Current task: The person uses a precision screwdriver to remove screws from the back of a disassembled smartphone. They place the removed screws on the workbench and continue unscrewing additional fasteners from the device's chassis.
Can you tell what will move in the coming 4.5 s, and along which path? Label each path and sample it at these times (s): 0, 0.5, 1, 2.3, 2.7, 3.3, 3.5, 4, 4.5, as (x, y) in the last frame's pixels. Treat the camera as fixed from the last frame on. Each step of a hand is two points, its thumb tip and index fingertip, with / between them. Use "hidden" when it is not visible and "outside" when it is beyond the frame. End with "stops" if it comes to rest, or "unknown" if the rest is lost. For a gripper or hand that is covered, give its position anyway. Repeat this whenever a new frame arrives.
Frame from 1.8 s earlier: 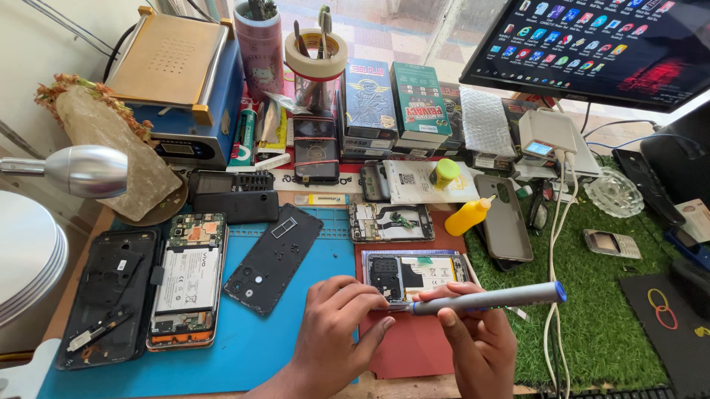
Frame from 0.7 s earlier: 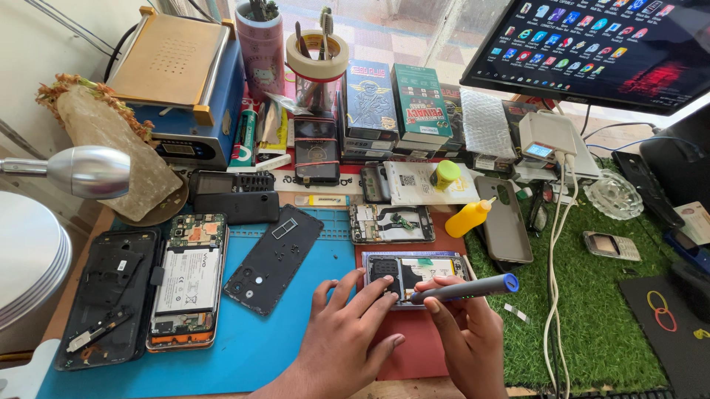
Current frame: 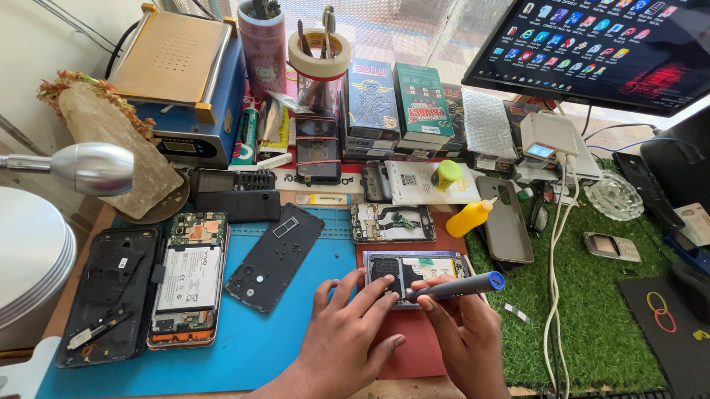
gray precision screwdriver with blue cap: (455, 288) (454, 291) (452, 286) (502, 299) (525, 336) (452, 382) (465, 374) (507, 352) (478, 324)
left hand: (395, 340)/(389, 295) (395, 341)/(389, 294) (396, 341)/(389, 295) (392, 333)/(385, 291) (394, 351)/(390, 337) (396, 368)/(393, 373) (395, 367)/(390, 373) (390, 337)/(376, 303) (381, 324)/(367, 281)
right hand: (425, 301)/(428, 286) (425, 303)/(425, 289) (424, 300)/(427, 283) (478, 309)/(480, 286) (491, 347)/(490, 320) (523, 359)/(478, 371) (521, 360)/(476, 368) (494, 321)/(451, 319) (434, 323)/(454, 291)

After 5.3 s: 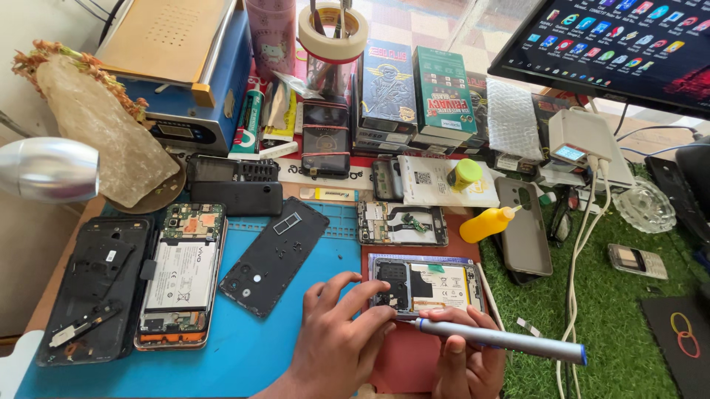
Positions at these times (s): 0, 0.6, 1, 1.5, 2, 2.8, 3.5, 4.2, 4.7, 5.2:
gray precision screwdriver with blue cap: (498, 339) (514, 327) (478, 245) (465, 239) (476, 242) (484, 248) (480, 249) (473, 250) (465, 250) (465, 250)
left hand: (385, 328)/(389, 316) (390, 332)/(389, 306) (408, 353)/(400, 298) (413, 361)/(403, 309) (415, 358)/(404, 309) (409, 358)/(397, 305) (409, 357)/(401, 297) (406, 356)/(392, 288) stops
right hand: (457, 341)/(475, 310) (472, 329)/(488, 296) (441, 260)/(455, 231) (433, 255)/(446, 225) (440, 256)/(455, 227) (447, 261)/(462, 231) (443, 261)/(458, 232) (438, 261)/(453, 232) (433, 262)/(447, 231) (432, 261)/(447, 230)

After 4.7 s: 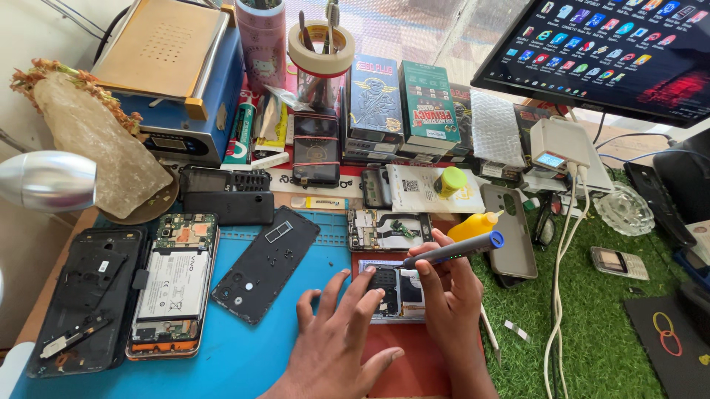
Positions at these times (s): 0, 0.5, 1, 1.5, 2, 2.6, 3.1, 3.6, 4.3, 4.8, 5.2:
gray precision screwdriver with blue cap: (451, 252) (451, 252) (448, 251) (447, 252) (466, 261) (456, 269) (453, 271) (452, 271) (471, 266) (457, 256) (452, 253)
left hand: (395, 355)/(377, 290) (394, 353)/(377, 289) (394, 349)/(370, 284) (393, 346)/(362, 278) (373, 318)/(358, 279) (367, 311)/(366, 302) (368, 312)/(364, 304) (367, 311)/(364, 303) (370, 315)/(367, 297) (407, 359)/(392, 298) (405, 359)/(390, 299)
right hand: (421, 263)/(434, 234) (420, 263)/(434, 233) (418, 264)/(430, 235) (417, 261)/(422, 242) (434, 280)/(434, 249) (429, 288)/(424, 255) (424, 288)/(421, 256) (423, 288)/(421, 256) (438, 280)/(444, 250) (422, 266)/(436, 237) (419, 264)/(432, 234)

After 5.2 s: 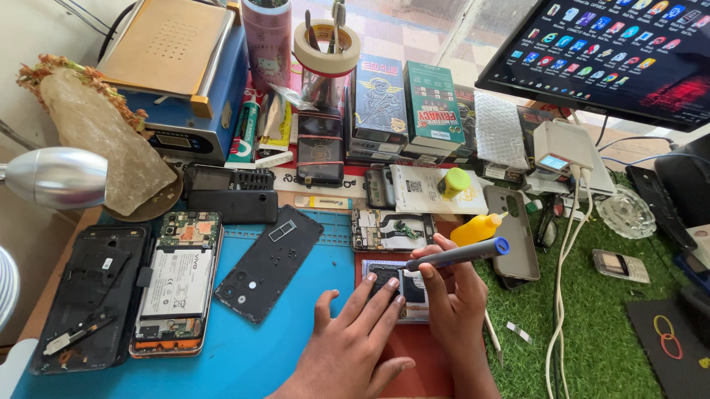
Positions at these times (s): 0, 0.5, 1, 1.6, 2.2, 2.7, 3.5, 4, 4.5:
gray precision screwdriver with blue cap: (456, 256) (448, 249) (440, 245) (431, 252) (448, 244) (463, 247) (487, 243) (481, 243) (471, 247)
left hand: (408, 361)/(394, 301) (409, 361)/(394, 299) (409, 361)/(393, 301) (408, 363)/(392, 303) (273, 294)/(273, 276) (245, 300)/(258, 286) (381, 260)/(375, 266) (388, 275)/(377, 273) (387, 287)/(377, 283)
right hand: (423, 267)/(436, 237) (419, 260)/(426, 243) (413, 260)/(420, 244) (406, 263)/(415, 248) (418, 259)/(424, 242) (434, 259)/(441, 239) (466, 255)/(464, 235) (461, 256)/(457, 232) (452, 259)/(447, 237)

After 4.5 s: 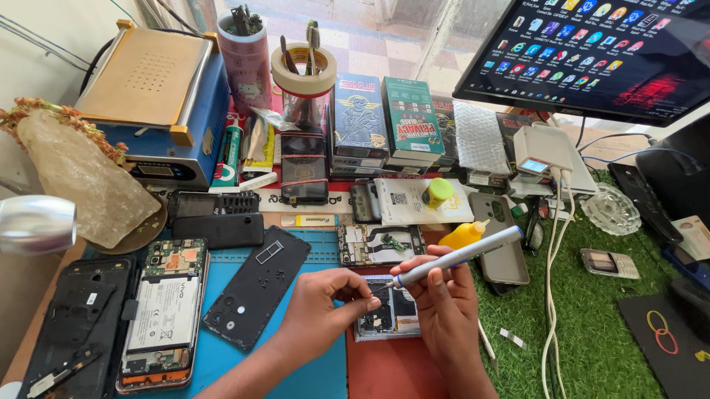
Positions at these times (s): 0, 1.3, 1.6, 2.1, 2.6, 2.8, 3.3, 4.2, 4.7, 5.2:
gray precision screwdriver with blue cap: (456, 257) (466, 259) (467, 259) (466, 259) (466, 260) (466, 261) (475, 263) (414, 267) (400, 272) (402, 273)
left hand: (376, 303)/(366, 300) (365, 287)/(370, 284) (369, 296)/(373, 287) (366, 293)/(374, 280) (366, 291)/(372, 281) (367, 292)/(373, 280) (362, 283)/(363, 278) (366, 310)/(354, 272) stops
right hand: (438, 271)/(432, 249) (449, 272)/(442, 249) (451, 271)/(444, 248) (448, 272)/(442, 249) (446, 273)/(440, 250) (445, 273)/(439, 251) (446, 276)/(444, 252) (384, 283)/(390, 259) (375, 286)/(382, 264) (375, 285)/(383, 264)

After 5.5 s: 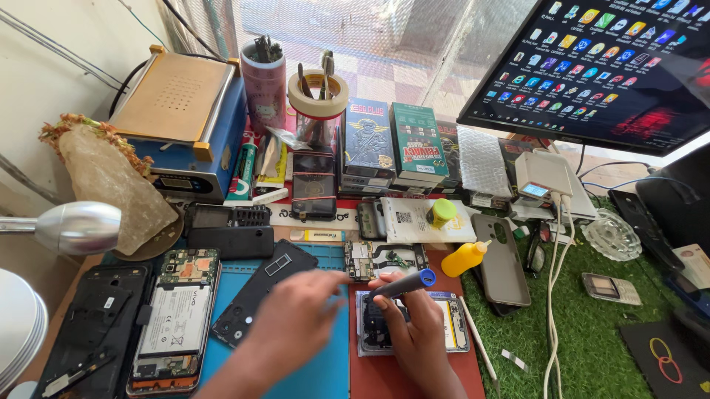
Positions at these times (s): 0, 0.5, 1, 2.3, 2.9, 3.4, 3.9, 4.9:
gray precision screwdriver with blue cap: (402, 286) (462, 275) (465, 277) (333, 311) (463, 363) stops
left hand: (337, 302)/(342, 282) (253, 299)/(266, 293) (272, 292)/(287, 280) outside (330, 376)/(328, 360) (353, 346)/(361, 334) (352, 349)/(359, 337) (360, 352)/(359, 346)
right hand: (380, 299)/(385, 279) (431, 287)/(438, 264) (436, 287)/(440, 265) (301, 316)/(317, 302) (436, 350)/(451, 340) (434, 344)/(443, 338) (431, 343)/(437, 337) (434, 350)/(445, 342)

